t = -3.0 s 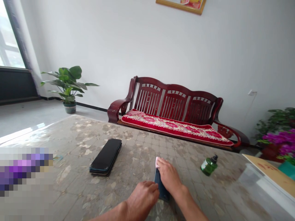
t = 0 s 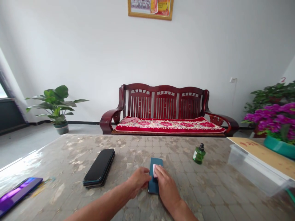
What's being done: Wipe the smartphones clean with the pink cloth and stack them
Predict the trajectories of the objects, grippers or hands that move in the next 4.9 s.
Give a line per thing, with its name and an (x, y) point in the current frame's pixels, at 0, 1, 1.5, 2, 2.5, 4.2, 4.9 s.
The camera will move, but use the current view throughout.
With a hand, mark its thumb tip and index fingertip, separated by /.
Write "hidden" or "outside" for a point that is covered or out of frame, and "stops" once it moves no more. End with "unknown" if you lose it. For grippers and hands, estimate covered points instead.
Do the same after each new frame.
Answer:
pink cloth: (156, 171) (165, 161) (164, 164) (164, 164) (164, 164) (164, 164) (165, 169)
teal-backed smartphone: (155, 176) (157, 181) (157, 167) (154, 171) (163, 170) (224, 180) (231, 187)
left hand: (154, 178)/(152, 176) (153, 186)/(154, 179) (145, 166)/(150, 164) (147, 175)/(153, 172) (141, 165)/(144, 153) (143, 169)/(147, 166) (141, 169)/(145, 158)
right hand: (160, 176)/(153, 166) (168, 163)/(162, 162) (169, 159)/(163, 158) (154, 192)/(158, 160) (166, 189)/(165, 160) (224, 184)/(229, 177) (170, 168)/(168, 168)

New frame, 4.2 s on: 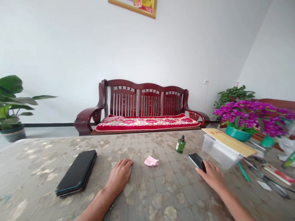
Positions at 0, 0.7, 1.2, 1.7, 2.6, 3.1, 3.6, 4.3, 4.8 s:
pink cloth: (151, 161) (151, 163) (156, 159) stops
black smartphone with blue edges: (77, 170) (77, 170) (72, 175) (91, 174) (119, 173) (138, 178) stops
left hand: (129, 167)/(133, 164) (127, 167)/(132, 155) (95, 157)/(90, 149) unknown
right hand: (199, 168)/(203, 161) (156, 161)/(154, 162) (160, 158)/(157, 158) stops

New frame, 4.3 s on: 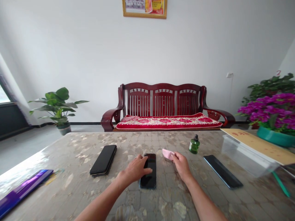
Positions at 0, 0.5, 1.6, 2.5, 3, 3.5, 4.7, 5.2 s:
pink cloth: (168, 154) (168, 154) (169, 154) (153, 164) (153, 163) (155, 164) (150, 158) (148, 155)
left hand: (149, 171)/(147, 160) (149, 194)/(152, 168) (150, 190)/(157, 178) (152, 189)/(158, 183) (156, 191)/(158, 184) (157, 189)/(158, 185) stops
right hand: (172, 154)/(169, 155) (171, 154)/(169, 156) (173, 154)/(171, 153) (158, 169)/(149, 164) (158, 166)/(149, 161) (161, 169)/(151, 161) (155, 162)/(147, 158) (153, 158)/(146, 154)

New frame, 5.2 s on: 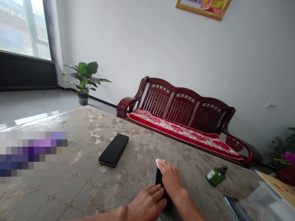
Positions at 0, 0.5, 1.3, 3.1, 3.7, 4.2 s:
pink cloth: (159, 163) (163, 169) (165, 166) (160, 173) (164, 176) (165, 184)
right hand: (165, 169)/(156, 160) (169, 177)/(159, 167) (171, 173)/(161, 160) (164, 180)/(155, 172) (171, 185)/(159, 172) (173, 196)/(161, 181)

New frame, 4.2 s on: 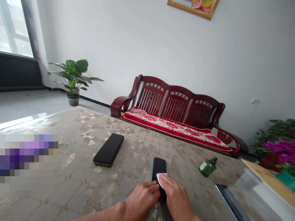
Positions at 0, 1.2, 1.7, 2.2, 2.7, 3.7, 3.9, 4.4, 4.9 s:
pink cloth: (161, 179) (157, 172) (155, 182) (155, 172) (166, 172) (156, 166) (165, 164) (164, 171) (155, 175)
black smartphone with blue edges: hidden (155, 176) (154, 188) (154, 180) (156, 171) (152, 170) (153, 173) (155, 172) (155, 171)
right hand: (169, 189)/(157, 176) (161, 177)/(152, 170) (161, 188)/(149, 178) (161, 178)/(151, 170) (171, 182)/(161, 170) (164, 175)/(153, 164) (169, 172)/(160, 161) (170, 181)/(158, 168) (163, 185)/(152, 172)

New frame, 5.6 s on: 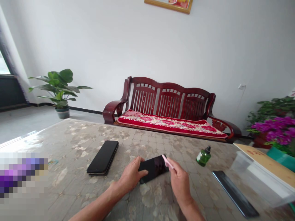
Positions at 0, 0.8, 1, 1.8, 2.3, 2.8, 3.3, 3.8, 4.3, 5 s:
pink cloth: (167, 161) (165, 160) (156, 162) (163, 159) (171, 159) (171, 157) (161, 160) (161, 157) (161, 157) (165, 156)
left hand: (144, 173)/(144, 164) (147, 171)/(147, 171) (147, 172)/(148, 171) (146, 171)/(147, 170) (145, 170)/(146, 170) (149, 171)/(150, 170) (155, 172)/(155, 172) (152, 170)/(153, 170) stops
right hand: (173, 167)/(165, 159) (173, 167)/(163, 158) (162, 172)/(154, 162) (170, 168)/(160, 159) (173, 162)/(171, 156) (176, 162)/(172, 153) (171, 170)/(166, 160) (171, 171)/(164, 160) (171, 170)/(164, 159) (174, 168)/(167, 157)

